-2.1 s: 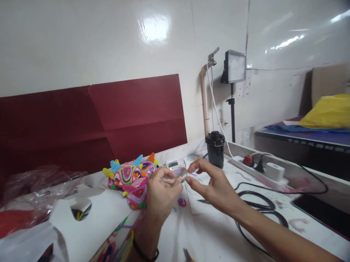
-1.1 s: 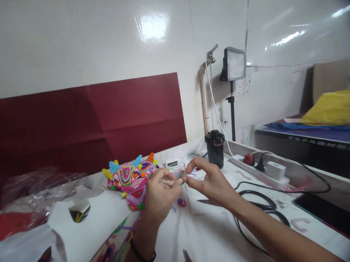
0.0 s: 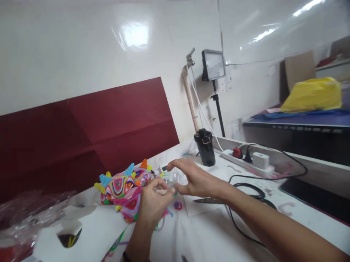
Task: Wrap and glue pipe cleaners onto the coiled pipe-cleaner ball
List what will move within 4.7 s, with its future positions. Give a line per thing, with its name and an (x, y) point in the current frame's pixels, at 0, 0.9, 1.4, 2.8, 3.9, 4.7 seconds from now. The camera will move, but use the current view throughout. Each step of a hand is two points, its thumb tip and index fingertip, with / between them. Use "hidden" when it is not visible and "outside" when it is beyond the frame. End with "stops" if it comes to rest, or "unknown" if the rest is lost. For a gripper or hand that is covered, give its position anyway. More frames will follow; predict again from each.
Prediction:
clear plastic ball with coiled multicolored pipe cleaners: (169, 183) (172, 187) (174, 188) (176, 172) (131, 170) (146, 166)
left hand: (172, 190)/(166, 191) (177, 191)/(170, 191) (176, 189)/(168, 191) (165, 176)/(164, 178) (123, 174)/(118, 183) (136, 171)/(133, 177)
right hand: (177, 186)/(169, 171) (182, 193)/(175, 176) (181, 192)/(176, 173) (185, 166)/(179, 153) (201, 210)/(201, 195) outside

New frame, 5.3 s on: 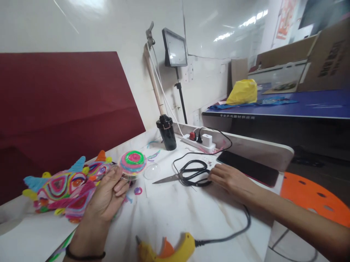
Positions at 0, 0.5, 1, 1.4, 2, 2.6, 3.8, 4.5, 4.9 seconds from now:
clear plastic ball with coiled multicolored pipe cleaners: (133, 164) (139, 167) (137, 168) (149, 174) (154, 170) (151, 182) (147, 216) stops
left hand: (124, 170)/(115, 177) (133, 170)/(124, 177) (127, 174)/(123, 177) (139, 182)/(141, 178) (151, 179)/(140, 160) (158, 193)/(151, 167) (121, 197)/(124, 192) (124, 202)/(128, 195) (127, 192)/(126, 195)
right hand: (212, 180)/(212, 186) (210, 183)/(212, 190) (174, 179)/(175, 177) (162, 168)/(163, 171) (168, 170)/(169, 172) (165, 174)/(166, 177) (167, 178)/(170, 179) (167, 193)/(171, 191) (172, 190)/(172, 193)

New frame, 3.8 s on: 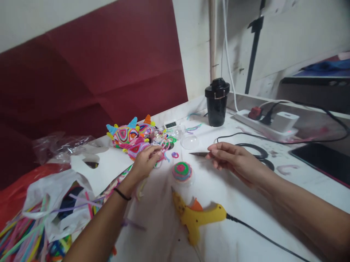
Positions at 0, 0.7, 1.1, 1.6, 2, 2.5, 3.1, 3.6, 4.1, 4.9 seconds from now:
long pink pipe cleaner: hidden hidden hidden hidden (157, 136) (160, 119) (189, 143) (188, 147) (185, 142) (181, 145)
left hand: (161, 152)/(164, 150) (163, 157)/(166, 153) (165, 150)/(163, 152) (162, 142)/(163, 147) (160, 127)/(159, 131) (162, 116)/(160, 120) (190, 137)/(188, 142) (177, 123)/(178, 123) (169, 122)/(170, 122) (157, 126)/(157, 127)
right hand: (209, 150)/(210, 151) (204, 163)/(207, 163) (209, 162)/(208, 165) (209, 160)/(206, 164) (209, 161)/(205, 165) (210, 159)/(205, 163) (202, 159)/(199, 162) (205, 158)/(205, 167) (204, 156)/(205, 164) (205, 154)/(202, 159)

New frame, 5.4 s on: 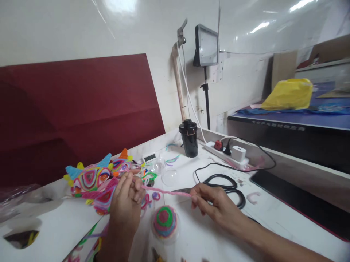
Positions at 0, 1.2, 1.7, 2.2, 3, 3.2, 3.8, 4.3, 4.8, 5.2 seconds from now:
clear plastic ball with coiled multicolored pipe cleaners: (165, 223) (165, 223) (165, 223) (165, 223) (165, 223) (165, 223) (167, 221) (167, 222) (153, 198) (153, 200)
long pink pipe cleaner: (166, 192) (183, 167) (185, 166) (184, 168) (184, 165) (195, 159) (194, 168) (194, 169) (233, 235) (233, 242)
left hand: (137, 172)/(138, 172) (154, 180)/(152, 181) (156, 182)/(156, 183) (153, 181)/(155, 181) (154, 178)/(152, 177) (159, 180)/(157, 177) (174, 239)/(167, 205) (168, 237)/(166, 203) (157, 203)/(146, 180) (158, 201)/(139, 185)
right hand: (191, 195)/(194, 205) (212, 167)/(213, 169) (215, 163)/(215, 166) (213, 164)/(215, 167) (216, 163)/(212, 163) (219, 161)/(217, 162) (214, 166)/(215, 167) (213, 167)/(212, 168) (211, 170)/(209, 171) (169, 190)/(166, 186)

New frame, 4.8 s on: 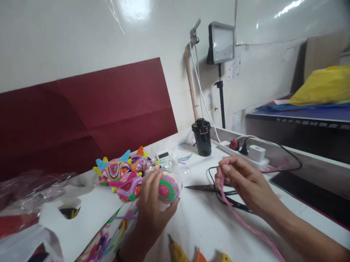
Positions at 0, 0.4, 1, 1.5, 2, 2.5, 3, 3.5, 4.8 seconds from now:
clear plastic ball with coiled multicolored pipe cleaners: (168, 188) (169, 189) (171, 185) (174, 191) (165, 185) (165, 186) (165, 187) (165, 186) (160, 189)
long pink pipe cleaner: (245, 224) (243, 227) (243, 217) (223, 194) (195, 194) (171, 182) (169, 184) (169, 183) (183, 179)
left hand: (173, 192)/(163, 172) (174, 190)/(158, 173) (163, 187)/(158, 168) (169, 190)/(169, 193) (163, 183)/(161, 186) (162, 184)/(159, 188) (162, 185)/(159, 188) stops
right hand: (223, 165)/(222, 167) (184, 180)/(181, 178) (180, 184)/(183, 186) (176, 187)/(178, 189) (174, 171)/(174, 180) (171, 179)/(172, 186) (171, 181)/(171, 185) (170, 183)/(171, 186) (172, 180)/(178, 188)

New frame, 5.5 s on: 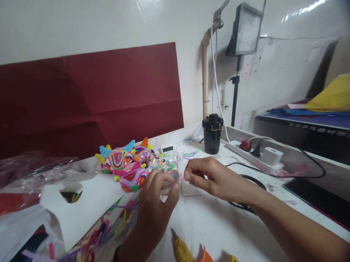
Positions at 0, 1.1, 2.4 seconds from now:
long pink pipe cleaner: (185, 178) (185, 178) (221, 204)
right hand: (187, 176)/(193, 185) (186, 179)/(194, 187) (182, 185)/(184, 188)

